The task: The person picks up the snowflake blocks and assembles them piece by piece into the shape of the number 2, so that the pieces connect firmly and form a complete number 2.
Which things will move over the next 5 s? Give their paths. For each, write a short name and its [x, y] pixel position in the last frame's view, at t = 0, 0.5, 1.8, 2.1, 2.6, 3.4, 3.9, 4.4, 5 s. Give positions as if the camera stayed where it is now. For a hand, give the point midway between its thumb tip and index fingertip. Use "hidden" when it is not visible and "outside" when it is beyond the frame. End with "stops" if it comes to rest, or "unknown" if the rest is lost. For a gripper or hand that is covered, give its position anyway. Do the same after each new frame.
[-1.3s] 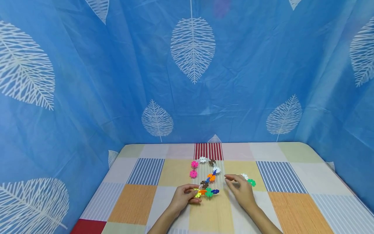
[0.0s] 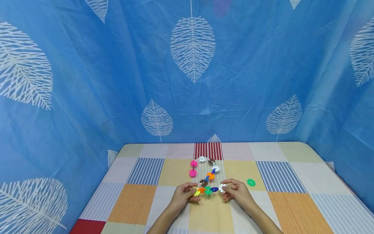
green snowflake block: [251, 183] [251, 183] [251, 183] [251, 183] [251, 183] [251, 183] [252, 184] [234, 185] [227, 189]
right hand: [223, 187] [222, 188] [220, 190] [220, 189] [221, 191] [253, 182] [252, 184] [238, 186] [230, 191]

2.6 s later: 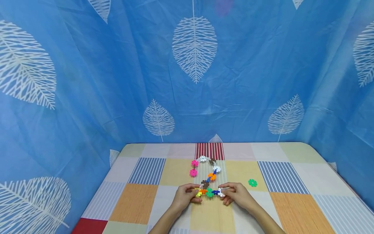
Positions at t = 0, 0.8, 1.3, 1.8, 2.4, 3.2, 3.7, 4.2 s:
multicolored snowflake block number 2 assembly: [209, 179] [208, 179] [208, 180] [208, 179] [208, 178] [208, 180] [209, 178] [215, 173]
green snowflake block: [252, 183] [253, 183] [253, 184] [235, 185] [228, 189] [228, 192] [228, 190] [230, 188]
left hand: [201, 190] [200, 189] [200, 190] [200, 188] [199, 188] [200, 189] [201, 187] [206, 180]
right hand: [222, 191] [254, 182] [254, 184] [239, 186] [232, 191] [230, 196] [229, 193] [232, 191]

